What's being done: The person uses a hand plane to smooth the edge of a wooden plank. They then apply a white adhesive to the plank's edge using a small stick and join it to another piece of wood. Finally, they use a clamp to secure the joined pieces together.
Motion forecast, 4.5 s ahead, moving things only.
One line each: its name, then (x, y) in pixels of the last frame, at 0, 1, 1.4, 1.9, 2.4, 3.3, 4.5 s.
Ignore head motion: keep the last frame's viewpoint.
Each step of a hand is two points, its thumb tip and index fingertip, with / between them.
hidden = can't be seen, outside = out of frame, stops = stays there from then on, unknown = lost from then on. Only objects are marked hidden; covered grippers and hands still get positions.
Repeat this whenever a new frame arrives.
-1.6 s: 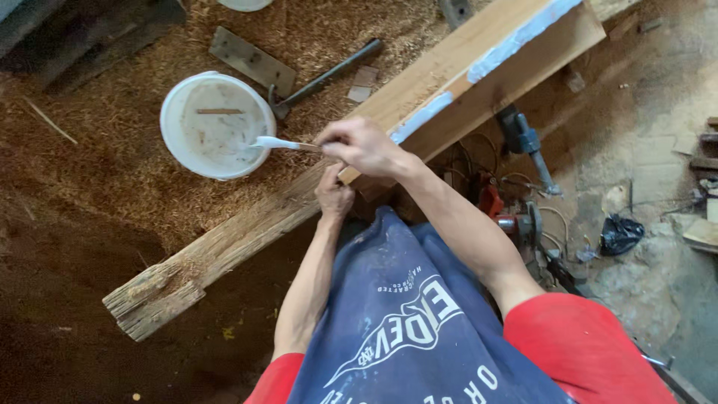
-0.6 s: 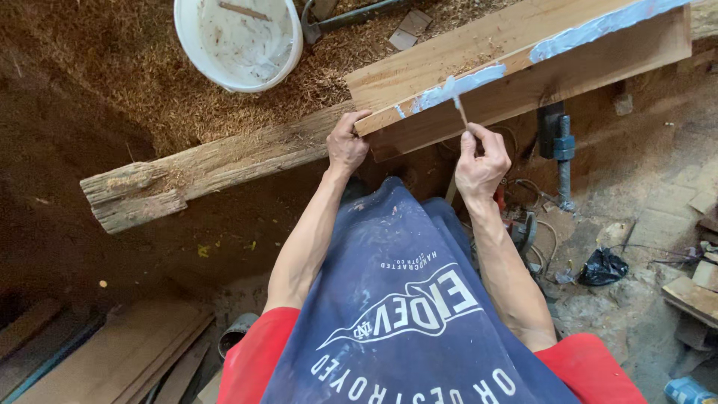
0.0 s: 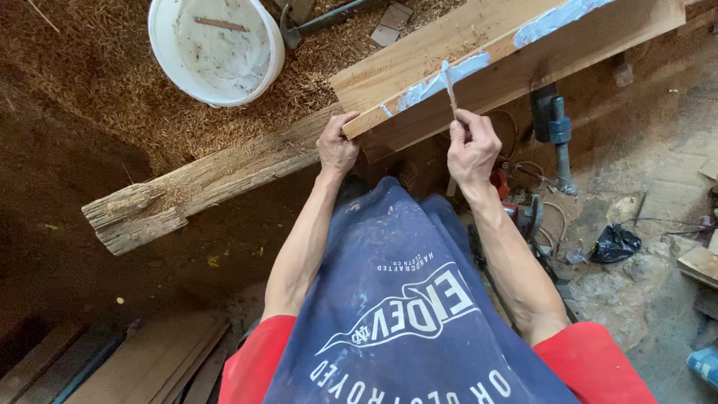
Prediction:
small wooden glue stick: (452, 98) (378, 141) (359, 146) (363, 149) (397, 143) (373, 149) (462, 108)
right hand: (457, 122)/(459, 114) (386, 161)/(386, 152) (373, 166)/(371, 155) (380, 168)/(378, 159) (406, 162)/(404, 156) (389, 164)/(390, 155) (461, 131)/(464, 124)

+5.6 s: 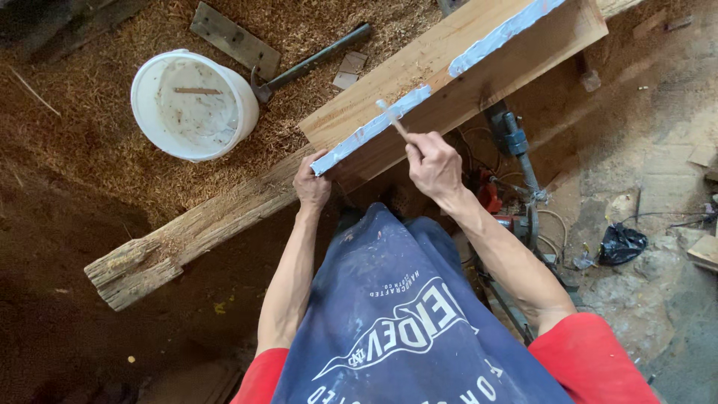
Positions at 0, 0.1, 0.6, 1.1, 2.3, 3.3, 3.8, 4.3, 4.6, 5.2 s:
small wooden glue stick: (398, 126) (411, 108) (370, 171) hidden (343, 157) (209, 150) stops
narrow plank with grey patches: (447, 85) (446, 84) (441, 82) (445, 83) (443, 86) (451, 98) (483, 84) (480, 101) (469, 105) (462, 9)
left hand: (334, 160)/(325, 149) (335, 160)/(325, 150) (326, 164)/(323, 154) (332, 167)/(323, 155) (329, 168)/(327, 156) (313, 159)/(318, 171) (322, 154)/(329, 154) (336, 134)/(340, 136) (322, 144)/(328, 146) (309, 60)/(317, 60)
right hand: (409, 145)/(409, 137) (419, 131)/(420, 122) (371, 186)/(366, 176) (386, 123)/(386, 120) (345, 184)/(342, 177) outside (622, 53)/(614, 33) (632, 71)/(603, 78) (628, 42)/(598, 59) outside

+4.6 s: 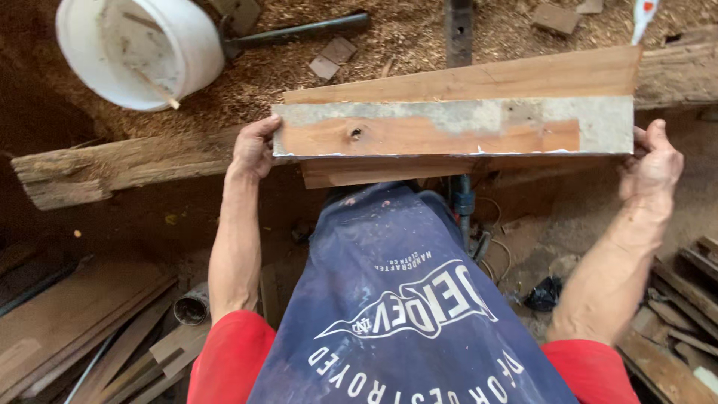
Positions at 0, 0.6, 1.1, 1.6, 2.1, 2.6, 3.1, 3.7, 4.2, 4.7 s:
narrow plank with grey patches: (451, 128) (478, 14) (481, 2) (476, 17) (477, 19) (473, 9) (472, 12) (477, 17) (474, 4) (478, 1)
wide light wooden board: (466, 88) (466, 88) (466, 88) (466, 88) (466, 88) (481, 90) (483, 91) (475, 101) (473, 93) (473, 96)
left hand: (274, 116)/(283, 118) (276, 13)/(290, 14) (288, 11)/(296, 10) (295, 23)/(299, 26) (300, 28)/(306, 34) (299, 39)/(293, 35) (299, 42)/(292, 36) (300, 40)/(294, 36) (293, 33)/(289, 27) (297, 38)/(300, 33)
right hand: (667, 123)/(627, 126) outside/(702, 9) outside outside (610, 122)/(637, 136) (547, 137)/(527, 132) (549, 136)/(528, 131) (547, 140)/(526, 137) (545, 130)/(520, 127) (542, 130)/(525, 127)

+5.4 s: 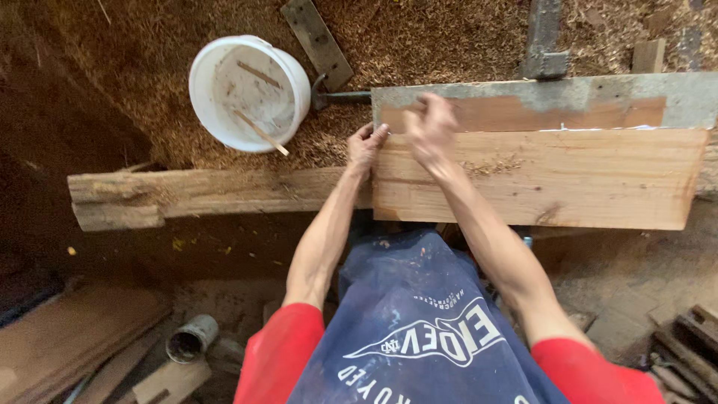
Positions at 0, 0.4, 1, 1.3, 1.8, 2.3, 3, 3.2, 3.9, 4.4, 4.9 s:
narrow plank with grey patches: (544, 105) (536, 166) stops
thick wooden block with holes: (316, 43) (316, 43) (420, 57) (544, 200) (574, 223) (560, 224) (565, 225) (566, 224) (565, 229) (567, 226) (572, 229)
metal bar clamp with blue screw: (547, 255) (547, 255) (547, 255) (547, 255) (547, 255) (578, 280) (580, 276) (595, 288) (572, 274) (640, 327) (598, 293)
left hand: (384, 129)/(382, 123) (386, 148)/(380, 136) (372, 162)/(368, 148) (495, 245)/(503, 210) (550, 245)/(560, 232) (545, 234)/(555, 226) (540, 237)/(556, 227) (539, 237)/(554, 226) (534, 239)/(556, 227) (534, 236)/(549, 225) (542, 239)/(560, 229)
right hand: (413, 112)/(422, 99) (311, 64)/(341, 19) (419, 90)/(439, 68) (546, 224)/(547, 206) (582, 312)/(569, 309) (545, 284)/(541, 279) (510, 288)/(499, 278) (512, 303)/(500, 294) (500, 287)/(493, 275) (571, 346)/(580, 325) (556, 303)/(558, 289)

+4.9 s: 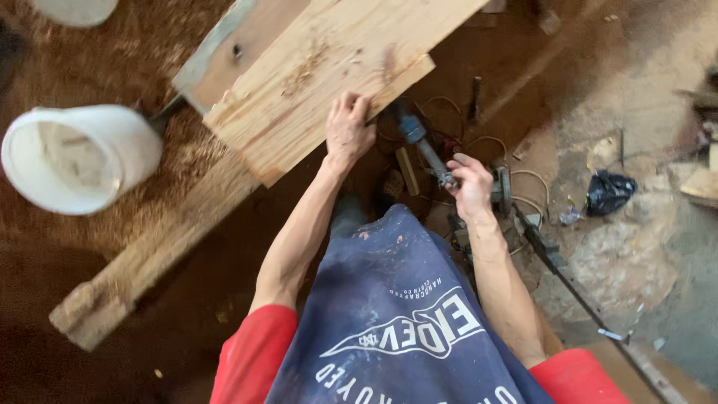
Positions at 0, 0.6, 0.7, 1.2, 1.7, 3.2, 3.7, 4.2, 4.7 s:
thick wooden block with holes: (395, 88) (371, 113) (385, 97) stops
metal bar clamp with blue screw: (412, 129) (415, 129) (414, 130) (464, 90) hidden hidden (395, 143) (398, 117) (351, 60)
thin brown wood strip: hidden hidden hidden hidden hidden (436, 123) (318, 133) (258, 62) outside
left hand: (372, 118)/(373, 96) (383, 130)/(365, 98) (397, 120)/(374, 90) (594, 61)/(587, 62) (572, 61)/(564, 63) (440, 133)/(435, 133) (325, 143)/(315, 136) (262, 81)/(254, 73) outside
right hand: (458, 169)/(455, 154) (444, 167)/(443, 160) (443, 163)/(444, 157) (502, 88)/(498, 86) (509, 62)/(508, 63) (492, 113)/(485, 129) (412, 157)/(411, 162) (416, 143)/(417, 147) (472, 117)/(469, 121)

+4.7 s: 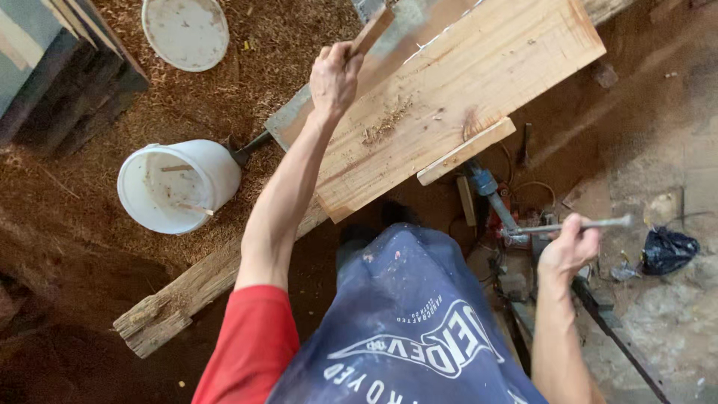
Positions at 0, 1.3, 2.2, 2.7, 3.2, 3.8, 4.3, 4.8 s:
metal bar clamp with blue screw: (484, 182) (498, 189) (469, 170) (480, 191) (490, 209) (468, 183) (461, 181) (470, 188)
left hand: (356, 55)/(351, 49) (361, 54)/(360, 51) (362, 50)/(353, 51) (359, 54)/(351, 50) (351, 64)/(348, 66) (346, 48)/(347, 49) stops
right hand: (575, 218)/(571, 220) (490, 238)/(494, 233) (450, 183)/(474, 161) (556, 221)/(552, 229) (593, 268)/(557, 248) (478, 202)/(490, 190) (466, 200)/(477, 190) (536, 221)/(522, 219)

